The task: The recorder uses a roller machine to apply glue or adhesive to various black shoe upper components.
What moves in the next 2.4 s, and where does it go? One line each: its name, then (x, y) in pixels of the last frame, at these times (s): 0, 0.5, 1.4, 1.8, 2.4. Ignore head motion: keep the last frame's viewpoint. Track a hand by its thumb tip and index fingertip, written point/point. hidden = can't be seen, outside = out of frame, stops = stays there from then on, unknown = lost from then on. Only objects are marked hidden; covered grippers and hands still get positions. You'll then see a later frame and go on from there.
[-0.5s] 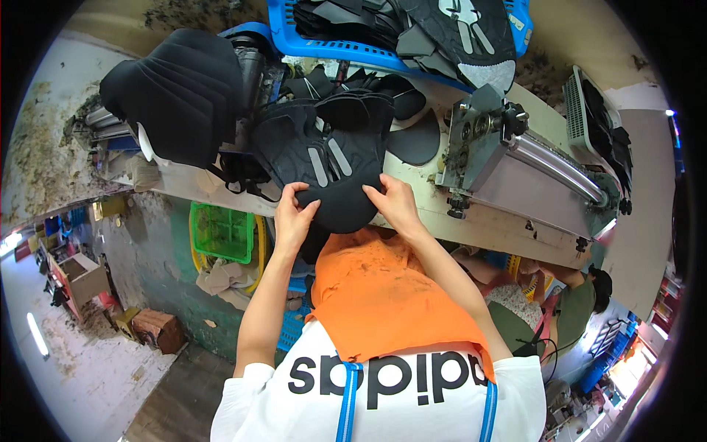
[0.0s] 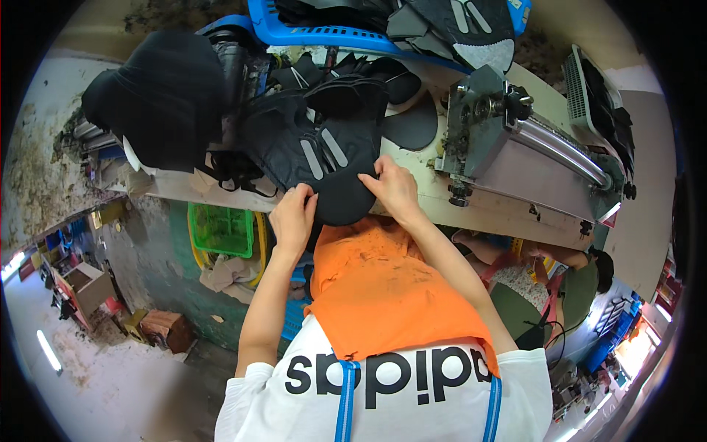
black shoe upper with grey stripes and pale toe: (466, 22) (463, 13) (328, 143) stops
black curved toe cap piece: (412, 125) (412, 125) (406, 165) (385, 226) (344, 196)
left hand: (317, 193)/(307, 193) (460, 64)/(488, 42) (322, 210)/(339, 193) (358, 246)/(362, 228) (312, 186)/(307, 181)
right hand: (368, 178)/(381, 176) (371, 174)/(374, 163) (402, 170)/(408, 163) (394, 201)/(394, 192) (365, 167)/(375, 159)

